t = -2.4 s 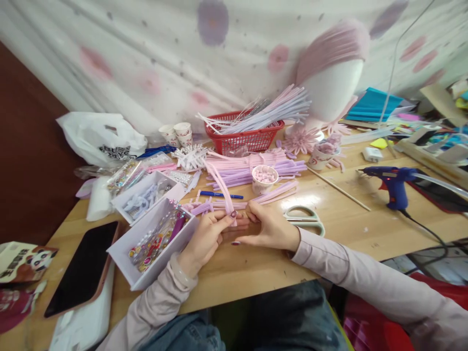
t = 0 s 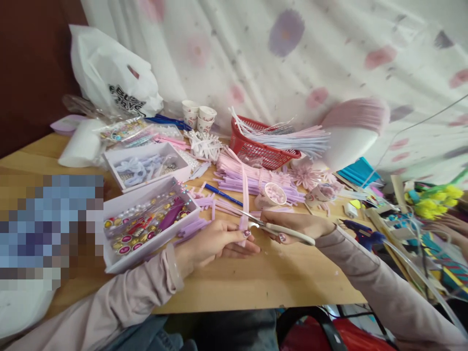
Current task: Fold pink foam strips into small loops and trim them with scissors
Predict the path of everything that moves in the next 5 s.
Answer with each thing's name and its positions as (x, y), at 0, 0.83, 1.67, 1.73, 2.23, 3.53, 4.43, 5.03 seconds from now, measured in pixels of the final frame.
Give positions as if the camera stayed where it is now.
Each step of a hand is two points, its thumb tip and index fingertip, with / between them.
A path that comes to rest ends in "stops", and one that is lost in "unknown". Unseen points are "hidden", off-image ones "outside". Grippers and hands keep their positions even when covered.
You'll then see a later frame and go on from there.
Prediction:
white-handled scissors: (275, 227) (273, 229) (274, 228) (275, 231) (275, 247) (298, 246) stops
pair of long pink strips: (246, 200) (246, 201) (245, 187) stops
right hand: (281, 242)/(271, 237) (276, 242)/(268, 236) (267, 240)/(274, 231) (266, 240)/(276, 233) (275, 237)/(269, 231) (311, 183)/(312, 187) (296, 186)/(296, 189) (283, 187)/(281, 189)

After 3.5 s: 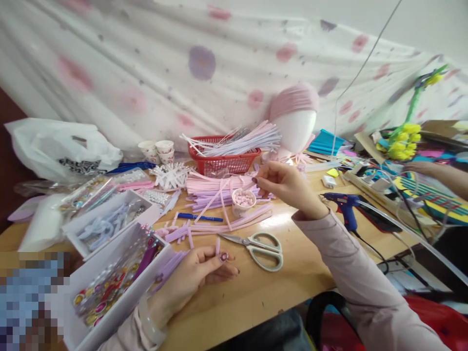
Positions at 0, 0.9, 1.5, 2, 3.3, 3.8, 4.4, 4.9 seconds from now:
pair of long pink strips: (218, 202) (218, 202) (218, 202) (218, 202) (220, 219) (203, 217) (199, 216) (206, 216)
left hand: (228, 255)/(232, 259) (227, 252)/(228, 256) (225, 252)/(227, 256) (225, 253)/(227, 256) (213, 247)/(224, 247) (215, 240)/(218, 245) (218, 245)/(222, 245) (222, 250)/(228, 250)
right hand: (256, 183)/(261, 185) (256, 185)/(257, 188) (249, 189)/(249, 192) (247, 181)/(250, 190) (216, 210)/(225, 205) (213, 267)/(219, 222) (214, 253)/(219, 229) (213, 255)/(215, 228)

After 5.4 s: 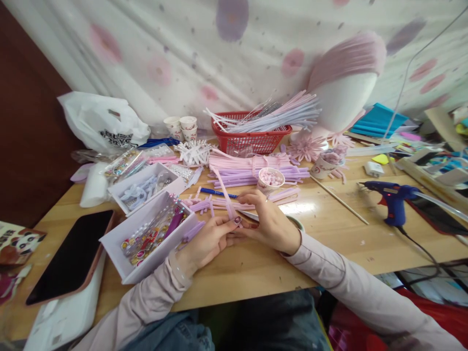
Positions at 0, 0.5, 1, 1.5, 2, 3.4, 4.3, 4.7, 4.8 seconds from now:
pair of long pink strips: (226, 197) (247, 195) (254, 197) (256, 197) (254, 199) (248, 196) (257, 206) stops
left hand: (242, 222)/(246, 225) (248, 237)/(248, 249) (255, 242)/(252, 250) (252, 243)/(251, 245) (252, 243)/(250, 239) (250, 233)/(252, 246) (256, 256)/(251, 253) (254, 255)/(248, 245) (252, 251)/(248, 245)
right hand: (236, 227)/(239, 202) (236, 222)/(239, 222) (241, 216)/(240, 212) (242, 215)/(241, 210) (239, 217)/(240, 212) (249, 205)/(260, 232) (236, 221)/(251, 236) (237, 218)/(251, 233) (236, 218)/(252, 232)

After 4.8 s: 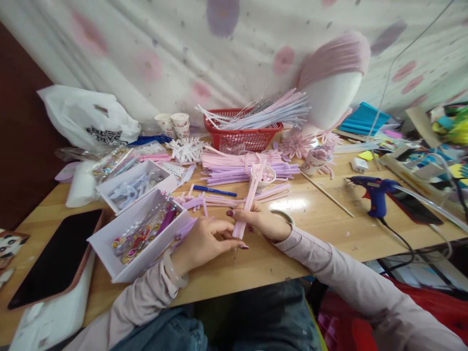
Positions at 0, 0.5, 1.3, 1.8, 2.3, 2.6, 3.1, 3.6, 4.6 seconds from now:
pair of long pink strips: (249, 201) (250, 200) (261, 190) (260, 195) (254, 200) (249, 203) stops
left hand: (244, 245)/(240, 240) (240, 238)/(238, 225) (224, 215)/(225, 216) (235, 223)/(235, 214) (244, 242)/(242, 242) (248, 250)/(240, 248) (246, 251)/(242, 247) (245, 251)/(242, 251) (245, 247)/(236, 242)
right hand: (228, 214)/(244, 226) (231, 209)/(242, 223) (239, 195)/(250, 209) (239, 198)/(251, 212) (232, 209)/(249, 224) (229, 217)/(241, 232) (228, 218)/(242, 233) (227, 220)/(240, 236) (230, 217)/(243, 230)

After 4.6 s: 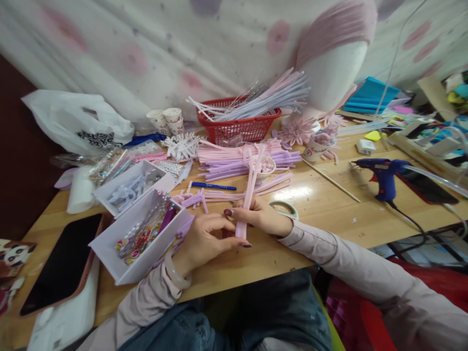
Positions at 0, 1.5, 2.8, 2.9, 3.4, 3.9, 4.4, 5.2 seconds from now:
white-handled scissors: (283, 211) (283, 211) (283, 211) (283, 211) (268, 215) (287, 216) (271, 205) (263, 212)
pair of long pink strips: (248, 197) (251, 192) (215, 181) (215, 180) (221, 181) (221, 180) (214, 177) (236, 178)
left hand: (246, 242)/(236, 238) (243, 229)/(243, 231) (229, 204)/(236, 207) (230, 204)/(237, 208) (234, 212)/(239, 217) (233, 214)/(239, 218) (227, 211)/(235, 214) (239, 214)/(245, 223)
right hand: (228, 213)/(243, 225) (230, 207)/(245, 221) (226, 217)/(247, 214) (226, 215)/(247, 214) (283, 222)/(279, 217) (298, 224)/(299, 222) (299, 225)/(266, 206) (271, 232)/(248, 215)

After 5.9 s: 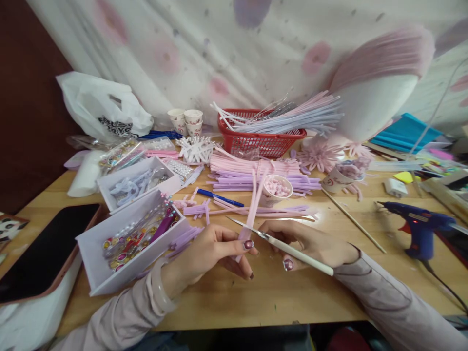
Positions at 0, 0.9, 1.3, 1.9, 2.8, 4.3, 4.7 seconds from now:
white-handled scissors: (282, 246) (281, 236) (270, 245) (275, 252) stops
pair of long pink strips: (254, 206) (249, 194) stops
short pink strip piece: hidden (240, 231) (214, 204) (256, 242) (252, 222) (253, 230) (253, 228)
left hand: (254, 245)/(256, 256) (248, 241)/(250, 254) (225, 212)/(230, 215) (267, 260)/(264, 272) (261, 226)/(265, 239) (262, 236)/(261, 255) (263, 234)/(261, 250)
right hand: (280, 270)/(263, 249) (267, 247)/(265, 247) (273, 250)/(263, 242) (263, 247)/(261, 246) (271, 217)/(273, 216) (286, 191)/(282, 190) (289, 191)/(285, 191)

